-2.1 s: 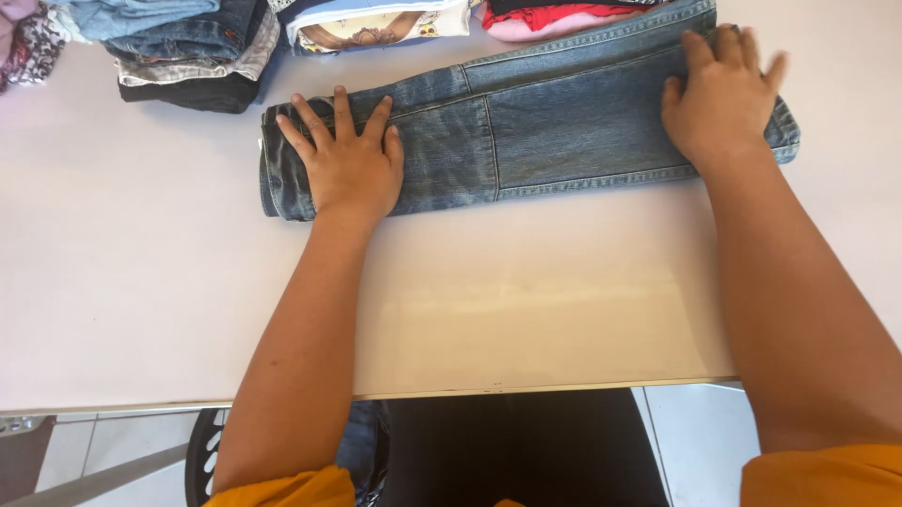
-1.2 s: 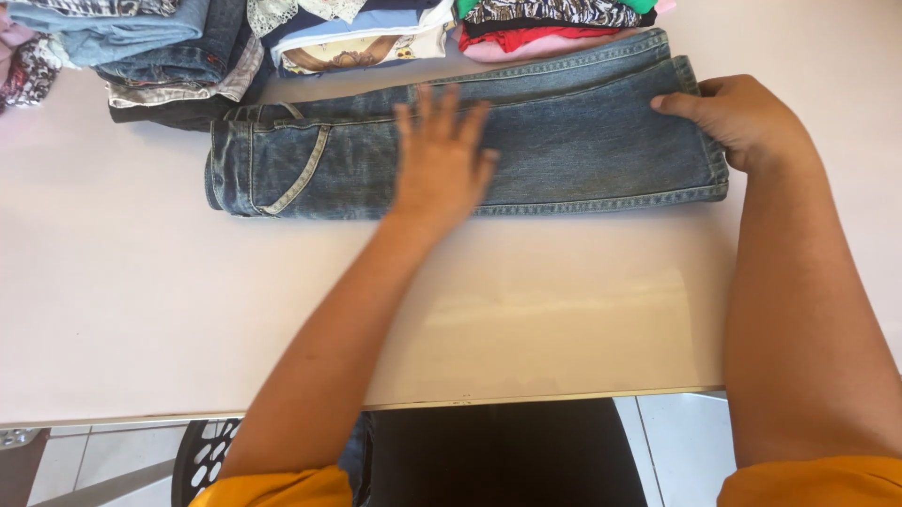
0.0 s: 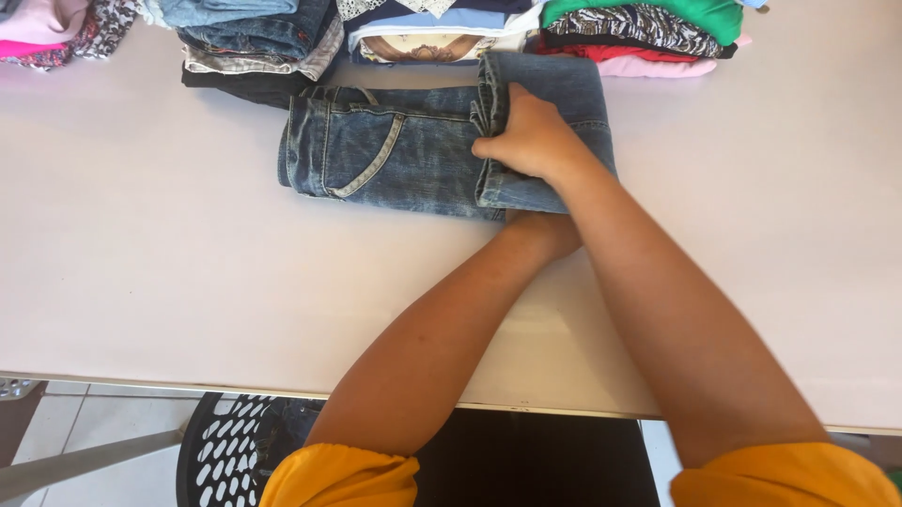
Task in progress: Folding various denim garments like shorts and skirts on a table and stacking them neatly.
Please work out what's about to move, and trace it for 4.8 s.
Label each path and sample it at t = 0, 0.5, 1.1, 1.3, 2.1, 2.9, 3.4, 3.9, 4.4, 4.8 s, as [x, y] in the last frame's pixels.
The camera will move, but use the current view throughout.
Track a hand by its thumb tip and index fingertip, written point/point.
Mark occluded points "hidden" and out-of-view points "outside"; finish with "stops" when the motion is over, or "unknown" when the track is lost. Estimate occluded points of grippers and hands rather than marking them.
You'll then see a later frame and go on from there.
blue denim jeans: [451, 145] [454, 148] [458, 146] [462, 150] [495, 171] [495, 171] [489, 169] [489, 166] [484, 171] [488, 173]
left hand: [597, 198]/[592, 155] [525, 213]/[521, 191] [608, 241]/[598, 230] [611, 241]/[600, 235] [569, 196]/[571, 133] [526, 127]/[494, 139] [521, 134]/[498, 136] [510, 132]/[487, 104] [569, 157]/[561, 119] [564, 160]/[552, 119]
right hand: [474, 150]/[489, 108] [565, 106]/[546, 76] [580, 129]/[593, 134] [580, 159]/[607, 138] [621, 191]/[626, 143] [564, 190]/[581, 140] [559, 219]/[538, 154] [521, 267]/[508, 187] [622, 164]/[583, 143] [601, 166]/[652, 115]

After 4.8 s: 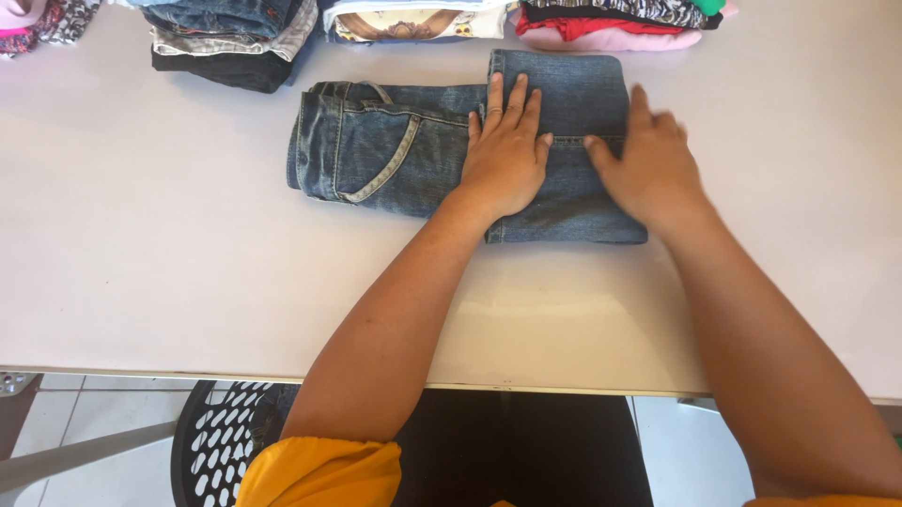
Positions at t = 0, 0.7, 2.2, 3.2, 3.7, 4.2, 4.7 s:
blue denim jeans: [472, 148] [544, 150] [591, 101] [513, 103] [516, 121] [506, 126] [533, 129]
left hand: [549, 132]/[536, 90] [576, 122]/[576, 76] [548, 146]/[502, 84] [432, 89]/[420, 123] [431, 117]/[423, 135] [442, 129]/[438, 144] [509, 97]/[464, 30]
right hand: [585, 136]/[637, 82] [688, 73]/[626, 56] [658, 58]/outside [601, 83]/[599, 91] [607, 78]/[612, 124] [535, 103]/[573, 13] [505, 146]/[509, 87]

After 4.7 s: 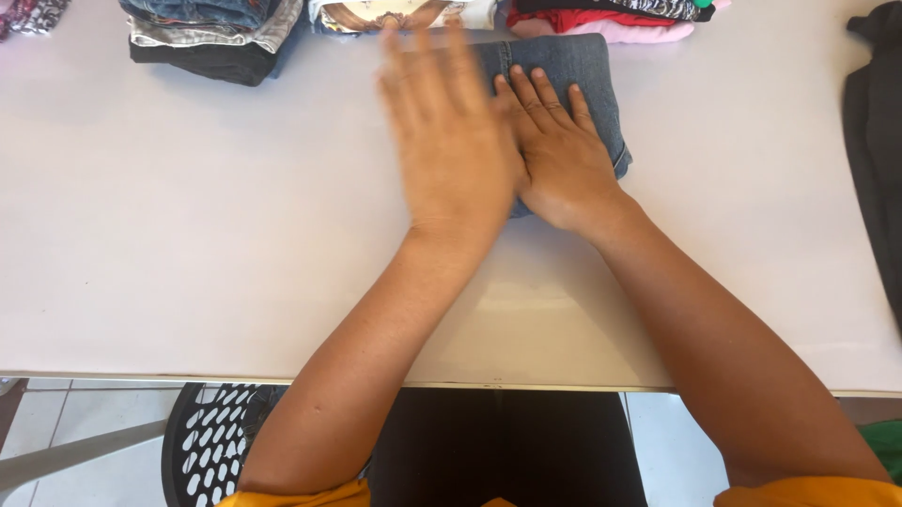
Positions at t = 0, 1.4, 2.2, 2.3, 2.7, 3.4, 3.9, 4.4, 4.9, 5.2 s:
blue denim jeans: [524, 124] [511, 126] [537, 133] [536, 134] [528, 130] [522, 122] [534, 129] stops
left hand: [500, 91]/[452, 20] [462, 101]/[412, 135] [463, 105]/[447, 129] [460, 104]/[446, 129] [456, 101]/[446, 127] [467, 102]/[446, 124] [460, 103]/[448, 126] [461, 103]/[451, 130] [461, 102]/[449, 126] [536, 75]/[552, 18]
right hand: [496, 141]/[500, 80] [605, 94]/[589, 112] [490, 140]/[500, 82] [493, 139]/[498, 80] [494, 127]/[494, 70] [483, 24]/[496, 29] [498, 25]/[516, 40] [451, 59]/[492, 83] [536, 46]/[539, 9] [536, 113]/[542, 47]

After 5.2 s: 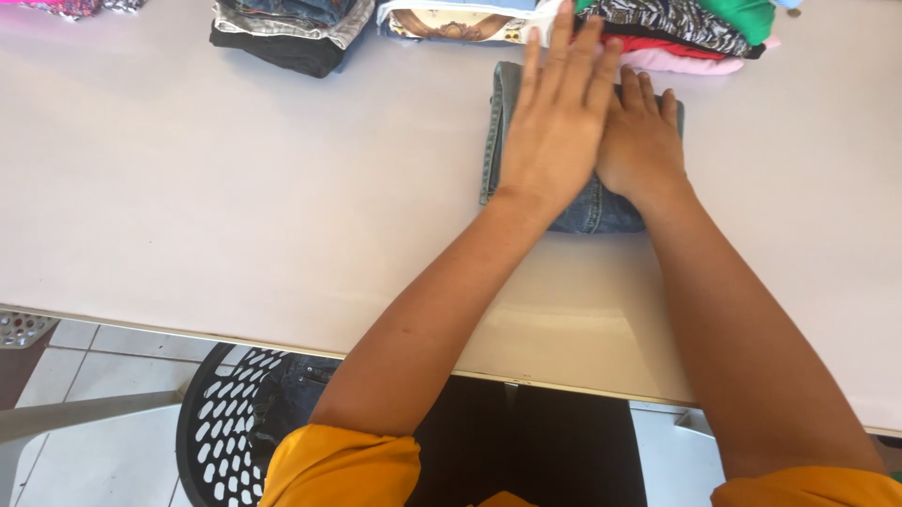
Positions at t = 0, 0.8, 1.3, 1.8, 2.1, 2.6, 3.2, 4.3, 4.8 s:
blue denim jeans: [585, 148] [582, 153] [595, 152] [609, 137] [625, 95] [567, 7] outside hidden hidden
left hand: [593, 92]/[616, 40] [566, 112]/[542, 68] [528, 102]/[496, 123] [555, 80]/[563, 99] [540, 70]/[546, 79] [495, 41]/[492, 21] [239, 37]/outside unknown
right hand: [586, 127]/[598, 66] [623, 96]/[613, 69] [671, 109]/[667, 141] [672, 112]/[651, 108] [786, 44]/[729, 49] [632, 38]/[597, 6] outside unknown

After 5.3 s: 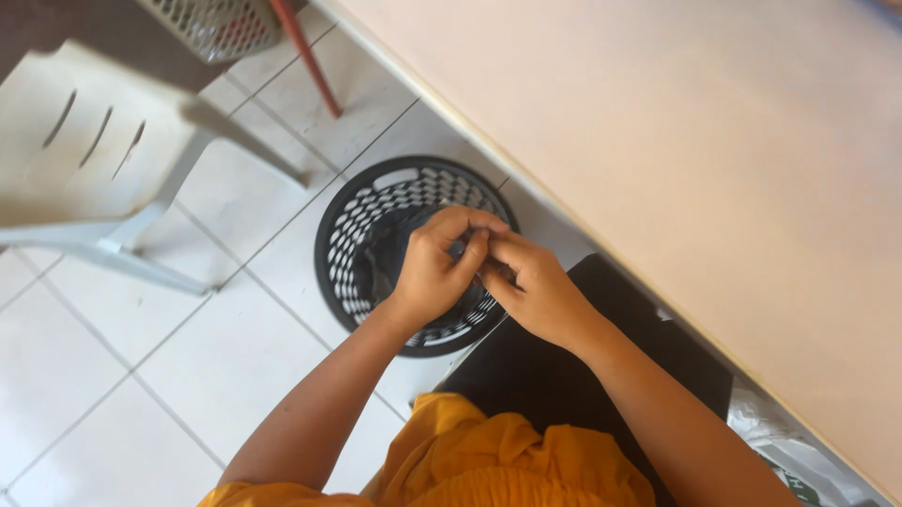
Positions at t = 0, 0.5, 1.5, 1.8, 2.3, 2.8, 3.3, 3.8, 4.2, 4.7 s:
grey patterned denim skirt: hidden hidden hidden hidden [445, 265] [420, 223] [611, 172] [830, 233] [740, 257] [753, 283]
left hand: [486, 230]/[505, 226] [438, 300]/[450, 296] [468, 288]/[466, 289] [444, 286]/[446, 291] [445, 282]/[440, 298] [393, 240]/[386, 250] [472, 154]/[371, 112] outside [794, 126]/[804, 68] [888, 137]/[832, 79]
right hand: [479, 269]/[468, 258] [441, 320]/[437, 317] [473, 271]/[466, 267] [479, 271]/[473, 266] [467, 263]/[463, 261] [474, 271]/[468, 232] [795, 199]/[823, 168] unknown

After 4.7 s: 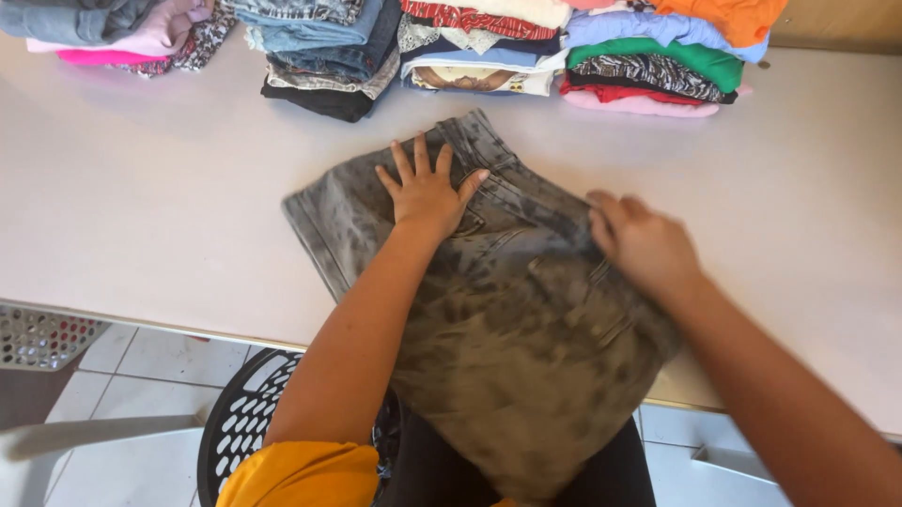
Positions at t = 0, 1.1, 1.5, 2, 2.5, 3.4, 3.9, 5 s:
grey patterned denim skirt: [500, 296] [530, 259] [523, 257] [525, 258] [521, 254] [647, 205] [538, 212] [545, 264]
left hand: [484, 170]/[446, 150] [485, 148]/[433, 136] [486, 147]/[433, 137] [486, 148]/[433, 136] [487, 140]/[437, 120] [724, 69]/[704, 30] [441, 123]/[439, 137] [555, 176]/[558, 175]
right hand: [593, 218]/[594, 199] [564, 225]/[562, 172] [601, 240]/[610, 229] [621, 194]/[623, 186] [664, 194]/[687, 184] [769, 160]/[765, 146] [720, 149]/[705, 165] [572, 200]/[564, 177]

